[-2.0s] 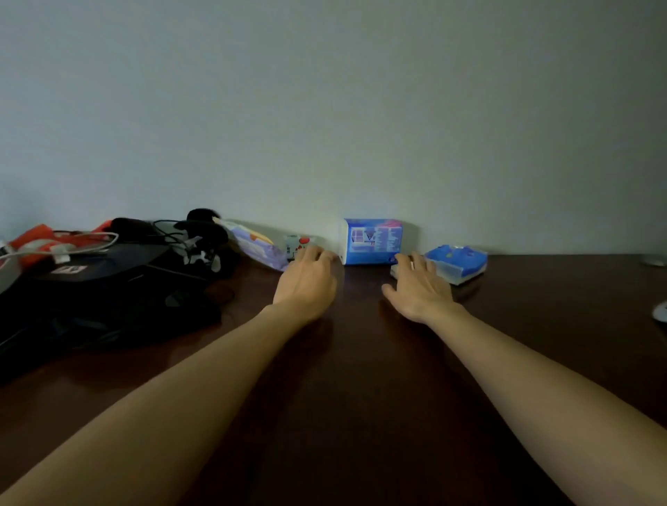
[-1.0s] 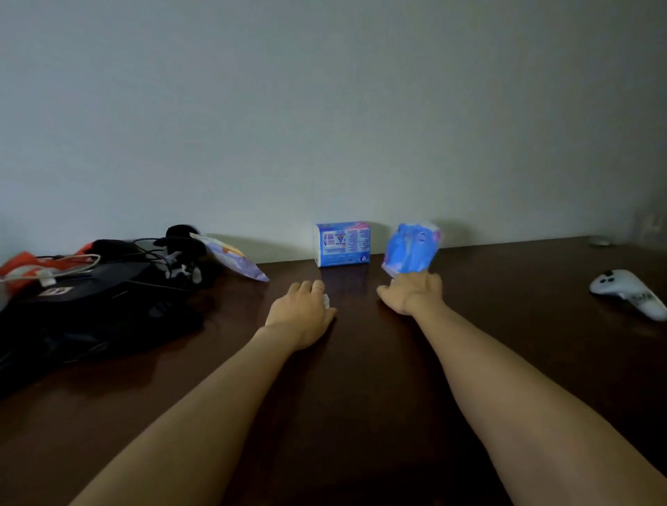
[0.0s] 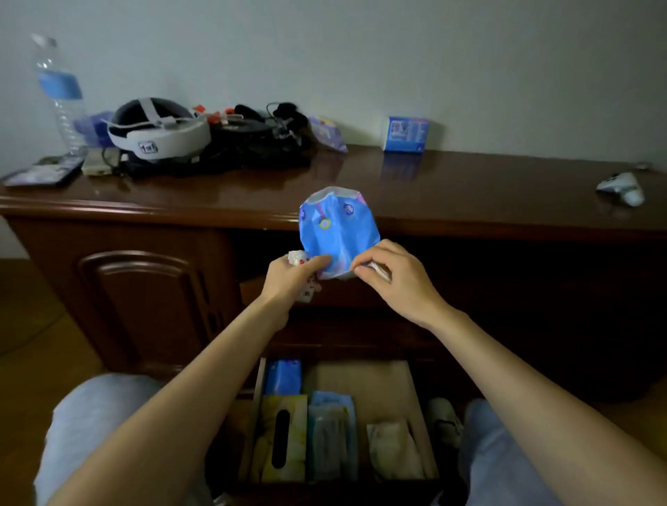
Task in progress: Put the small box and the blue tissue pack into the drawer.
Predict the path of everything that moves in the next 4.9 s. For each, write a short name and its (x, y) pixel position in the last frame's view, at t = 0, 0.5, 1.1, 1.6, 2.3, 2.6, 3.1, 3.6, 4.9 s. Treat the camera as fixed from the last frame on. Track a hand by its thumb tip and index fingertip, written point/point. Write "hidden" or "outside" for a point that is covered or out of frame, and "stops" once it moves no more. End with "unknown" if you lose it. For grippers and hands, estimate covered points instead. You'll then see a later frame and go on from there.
soft crumpled blue tissue pack: (338, 231) (296, 410) (280, 422) (280, 422) (280, 422) (280, 422) (280, 422) (315, 406) (378, 405)
small white and red box: (301, 275) (265, 411) (319, 398) (341, 400) (363, 394) (378, 405) (369, 395) hidden hidden
small cream box: (379, 271) (360, 398) (378, 391) (382, 405) (388, 409) (391, 410) hidden hidden hidden
left hand: (331, 257)/(321, 264) (284, 427)/(274, 431) (331, 397)/(320, 393) (351, 405)/(335, 389) (372, 395)/(358, 384) (369, 405)/(377, 389) (357, 385)/(361, 378) (298, 385)/(278, 375) (365, 405)/(365, 387)
right hand: (358, 269)/(354, 269) (352, 376)/(347, 387) (371, 401)/(372, 377) (385, 394)/(377, 390) (390, 404)/(391, 404) (394, 394)/(394, 392) (377, 392)/(375, 389) (332, 384)/(329, 378) (392, 409)/(390, 395)

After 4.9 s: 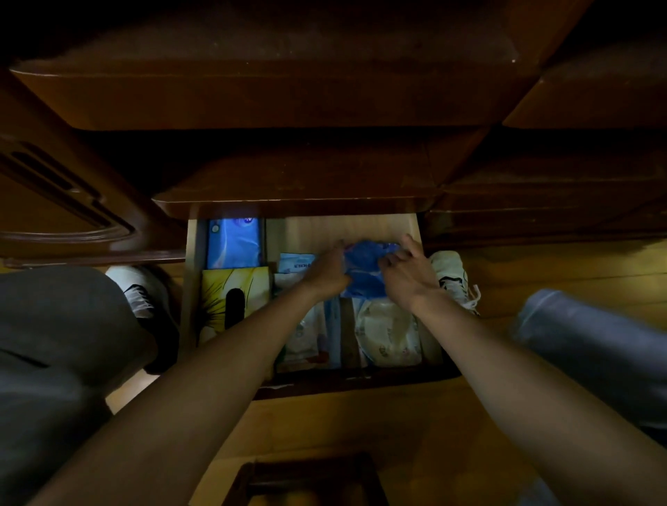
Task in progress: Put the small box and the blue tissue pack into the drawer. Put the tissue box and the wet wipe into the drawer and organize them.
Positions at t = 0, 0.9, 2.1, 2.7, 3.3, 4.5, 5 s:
soft crumpled blue tissue pack: (369, 269) (358, 289) hidden hidden hidden hidden (370, 269)
blue rectangular tissue box: hidden outside outside outside outside (280, 319) (279, 374)
purple and yellow wet wipe pack: hidden hidden outside outside outside (182, 219) (202, 285)
left hand: (351, 276)/(351, 251) (238, 309)/(242, 283) outside outside outside (162, 315)/(151, 343) (189, 332)/(148, 283)
right hand: (387, 277)/(385, 257) (325, 280)/(318, 269) outside outside outside (278, 308)/(306, 228) (286, 324)/(304, 314)

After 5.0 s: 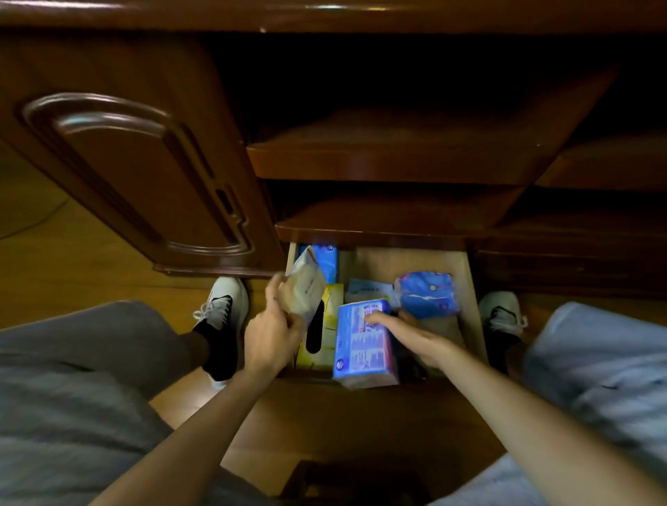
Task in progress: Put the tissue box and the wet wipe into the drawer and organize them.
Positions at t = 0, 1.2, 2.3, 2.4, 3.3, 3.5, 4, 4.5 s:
blue rectangular tissue box: (365, 342) (310, 313) (310, 313) (310, 313) (310, 313) (310, 313) (311, 316) (310, 320)
purple and yellow wet wipe pack: (303, 286) (311, 268) hidden hidden (363, 297) stops
white and teal wet wipe pack: hidden (362, 340) (364, 308) (363, 303) (363, 335) stops
left hand: (296, 314)/(277, 276) (296, 294)/(280, 279) (372, 327)/(360, 300) (369, 326)/(350, 282) (318, 311)/(305, 288) (319, 312)/(306, 288) (318, 327)/(295, 293) (318, 329)/(286, 295)
right hand: (363, 319)/(373, 319) (359, 334)/(372, 307) (373, 277)/(387, 281) (367, 287)/(369, 291) (358, 330)/(376, 322) (357, 332)/(370, 311) (369, 325)/(377, 319) (363, 315)/(379, 306)

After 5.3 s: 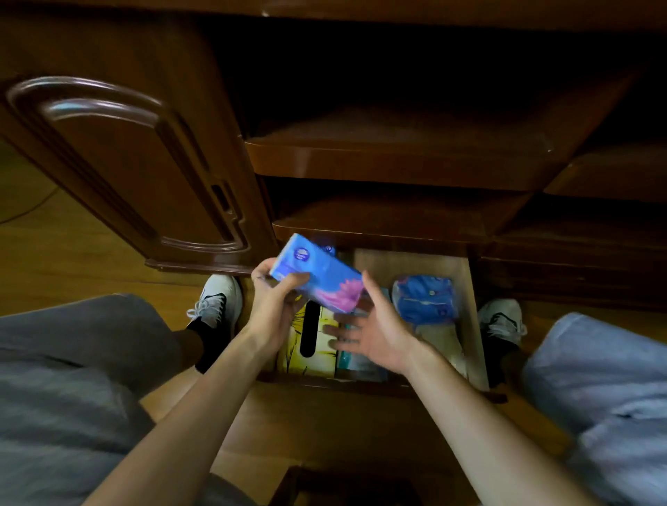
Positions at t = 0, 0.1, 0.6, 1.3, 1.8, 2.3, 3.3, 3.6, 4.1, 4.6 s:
soft crumpled blue tissue pack: (424, 299) (424, 299) (424, 299) (424, 299) (424, 299) (430, 298) (443, 279) (445, 348) (434, 353) (436, 357)
blue rectangular tissue box: (318, 273) (334, 281) (339, 279) (369, 273) (361, 263) stops
left hand: (308, 281)/(283, 265) (314, 289)/(296, 272) (315, 292)/(308, 260) (317, 304)/(305, 294) (325, 339)/(318, 319) (332, 332)/(326, 316) (388, 319)/(383, 307) (429, 362)/(423, 337) (428, 364)/(423, 358) (428, 373)/(427, 329)
right hand: (355, 275)/(331, 294) (359, 287)/(340, 296) (367, 278)/(355, 290) (376, 270)/(383, 273) (371, 262)/(378, 263) (395, 266)/(399, 268) (460, 277)/(475, 276) (450, 351)/(476, 341) (438, 343)/(427, 313) (451, 373)/(433, 338)

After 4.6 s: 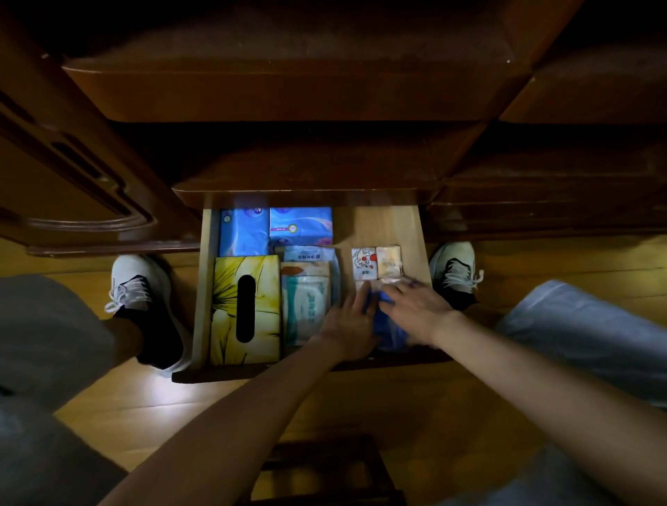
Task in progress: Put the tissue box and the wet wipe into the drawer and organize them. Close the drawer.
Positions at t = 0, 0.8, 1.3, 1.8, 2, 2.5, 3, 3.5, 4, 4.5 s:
soft crumpled blue tissue pack: (387, 320) (388, 317) (391, 315) (388, 313) (383, 309) (386, 286) stops
wooden drawer: (316, 287) (316, 287) (316, 287) (316, 287) (316, 287) (317, 297) (314, 284) (315, 275) stops
left hand: (379, 337)/(376, 290) (372, 340)/(371, 290) (373, 339)/(373, 289) (380, 331)/(379, 292) (358, 332)/(358, 304) (241, 384)/(248, 358) (238, 362)/(242, 341) (242, 345)/(242, 323) (258, 344)/(166, 341) (248, 333)/(181, 334)
right hand: (403, 334)/(383, 298) (411, 324)/(402, 292) (425, 328)/(430, 322) (416, 317)/(414, 309) (411, 331)/(398, 320) (378, 388)/(372, 357) (388, 352)/(385, 342) (374, 340)/(371, 322) (403, 318)/(439, 333) (380, 318)/(391, 315)

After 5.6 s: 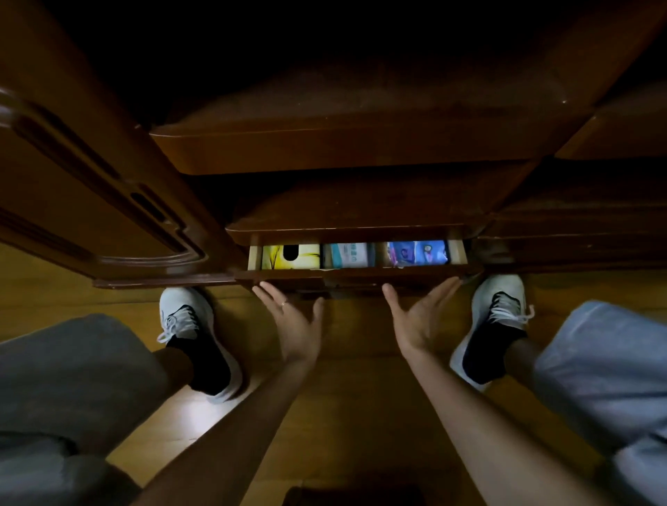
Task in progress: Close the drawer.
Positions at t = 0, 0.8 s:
wooden drawer: (356, 261) (354, 246)
left hand: (322, 296)/(264, 284) (298, 251)/(300, 242)
right hand: (384, 283)/(456, 276) (409, 239)/(431, 239)

